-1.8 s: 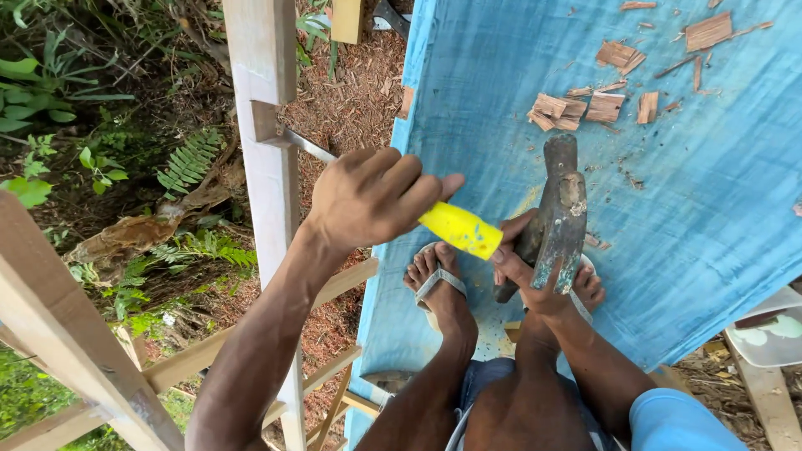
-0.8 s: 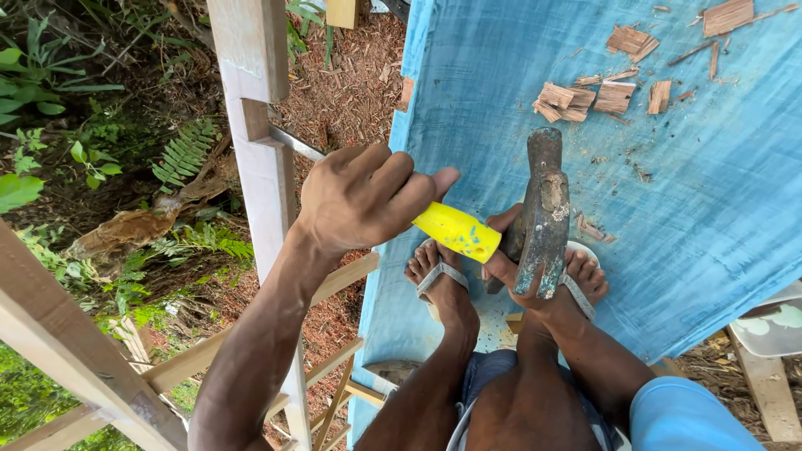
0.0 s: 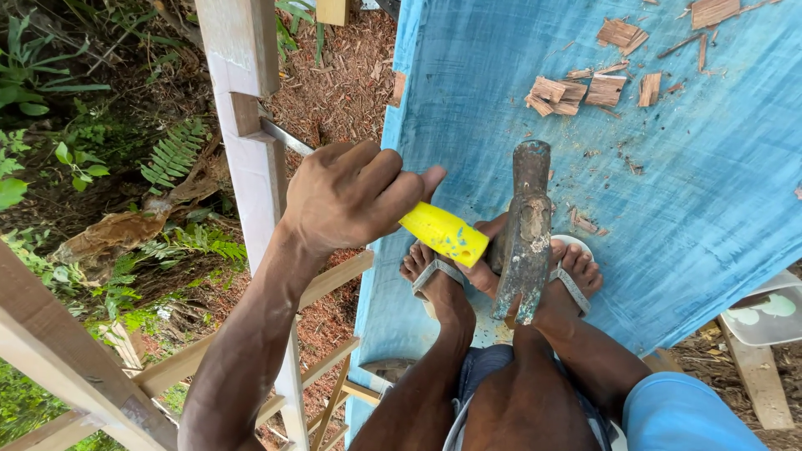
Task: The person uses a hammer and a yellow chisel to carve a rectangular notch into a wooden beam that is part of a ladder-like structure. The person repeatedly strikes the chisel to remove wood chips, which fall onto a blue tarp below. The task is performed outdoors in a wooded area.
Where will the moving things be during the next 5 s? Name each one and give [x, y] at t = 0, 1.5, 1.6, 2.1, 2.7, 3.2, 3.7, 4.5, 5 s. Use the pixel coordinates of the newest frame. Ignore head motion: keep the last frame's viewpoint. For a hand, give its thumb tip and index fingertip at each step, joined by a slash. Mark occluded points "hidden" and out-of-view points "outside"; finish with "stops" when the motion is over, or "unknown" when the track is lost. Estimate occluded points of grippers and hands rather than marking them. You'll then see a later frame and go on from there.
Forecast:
yellow-handled chisel: [380, 200] [371, 199] [367, 197] [368, 203] [389, 195] [374, 201] [356, 190] [380, 185] [317, 173]
claw hammer: [523, 238] [539, 326] [488, 253] [586, 360] [538, 266] [522, 265] [545, 316] [545, 261] [549, 297]
left hand: [434, 164]/[393, 194] [423, 175]/[392, 189] [414, 176]/[385, 188] [412, 181]/[384, 191] [442, 175]/[407, 196] [422, 170]/[388, 193] [405, 156]/[375, 177] [434, 164]/[401, 179] [377, 141]/[348, 169]
right hand: [478, 254]/[496, 250] [479, 281]/[503, 272] [482, 280]/[509, 271] [457, 255]/[478, 243] [474, 265]/[495, 257] [459, 257]/[478, 240] [469, 244]/[487, 243] [481, 247]/[497, 239] [461, 266]/[486, 256]

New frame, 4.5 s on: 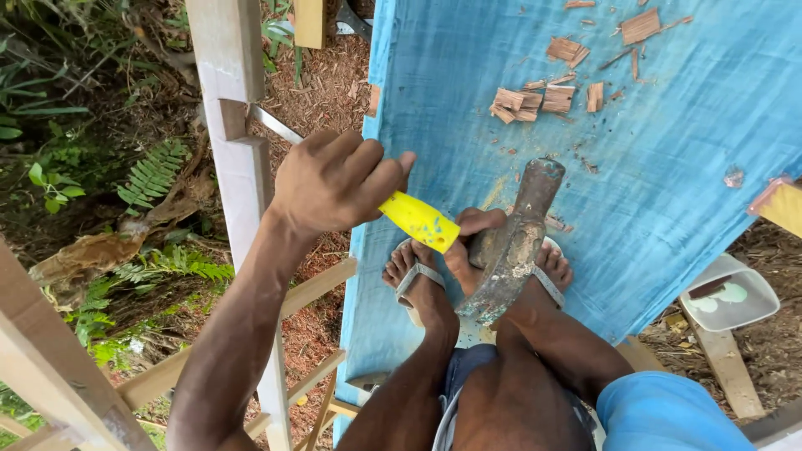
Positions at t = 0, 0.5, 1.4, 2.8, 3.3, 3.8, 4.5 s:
yellow-handled chisel: [357, 183] [298, 172] [350, 196] [347, 184] [314, 134] [402, 165] [425, 131]
claw hammer: [510, 247] [517, 281] [510, 289] [486, 269] [473, 220] [601, 251] [585, 194]
left hand: [406, 162]/[377, 177] [353, 141]/[327, 169] [395, 160]/[362, 190] [397, 147]/[368, 174] [349, 100]/[343, 113] [437, 140]/[432, 153] [466, 117]/[455, 121]
right hand: [453, 237]/[467, 230] [436, 258]/[458, 247] [435, 263]/[452, 255] [421, 254]/[434, 248] [428, 222]/[443, 185] [500, 230]/[513, 227] [505, 202]/[515, 197]

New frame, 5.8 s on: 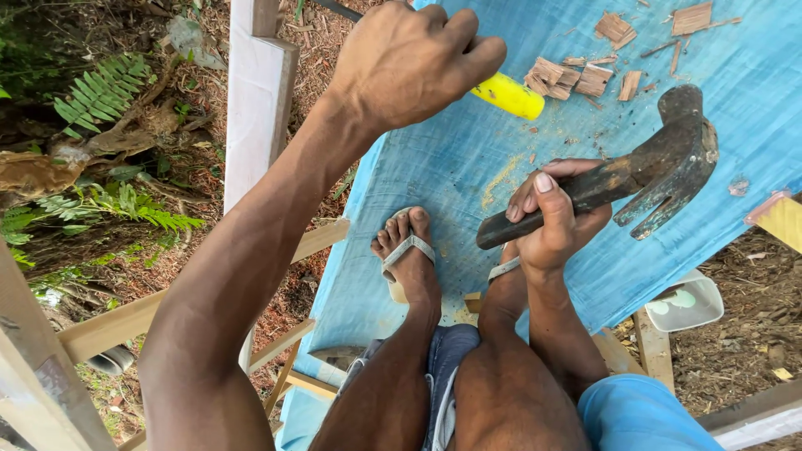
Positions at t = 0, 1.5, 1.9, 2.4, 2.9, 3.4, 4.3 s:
yellow-handled chisel: [432, 60] [434, 92] [425, 103] [423, 106] [397, 125] [375, 114] [196, 4]
claw hammer: [627, 178] [577, 157] [575, 182] [651, 224] [500, 220] [485, 217] [532, 162]
left hand: [468, 41]/[464, 51] [445, 61]/[479, 74] [457, 78]/[477, 93] [481, 78]/[469, 97] [461, 106]/[442, 112] [411, 119]/[424, 108] outside/[243, 10]
right hand: [543, 177]/[544, 174] [501, 171]/[507, 170] [494, 197]/[495, 209] [531, 204]/[543, 193] [462, 202]/[480, 199] [466, 229]/[472, 194] [507, 184]/[537, 158]

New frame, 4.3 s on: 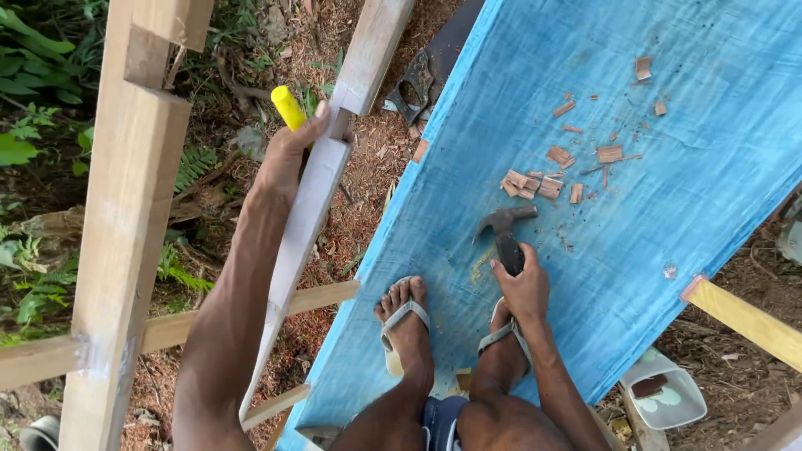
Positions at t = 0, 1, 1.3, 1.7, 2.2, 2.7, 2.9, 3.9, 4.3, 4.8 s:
yellow-handled chisel: [297, 123] [298, 95] [305, 116] [303, 116] [309, 146] [230, 273] [20, 192] [51, 172] [44, 172] [23, 176]
claw hammer: [508, 244] [508, 245] [507, 246] [498, 268] stops
left hand: [324, 114]/[321, 129] [325, 90]/[320, 81] [331, 112]/[333, 108] [353, 125]/[328, 121] [318, 125]/[310, 129] [272, 200]/[250, 198] [42, 162]/outside [64, 139]/[39, 144] [56, 136]/[32, 144] [44, 149]/[33, 164]
right hand: [491, 264]/[514, 246] [490, 261]/[514, 245] [491, 263]/[512, 248] [404, 186]/[389, 170] [341, 126]/[338, 142] [360, 150]/[355, 126] [211, 66]/[190, 50] [209, 64]/[208, 61] [189, 62]/[181, 45] [193, 85]/[188, 65]

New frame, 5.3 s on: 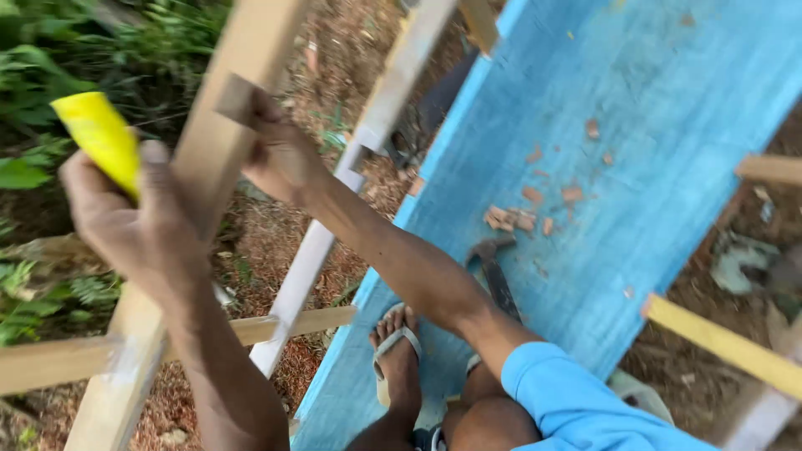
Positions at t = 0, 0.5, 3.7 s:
yellow-handled chisel: [117, 160] [191, 176] outside
left hand: [153, 154]/[137, 159] [213, 155]/[197, 182] outside
right hand: [245, 121]/[238, 91] [474, 284]/[506, 270] unknown

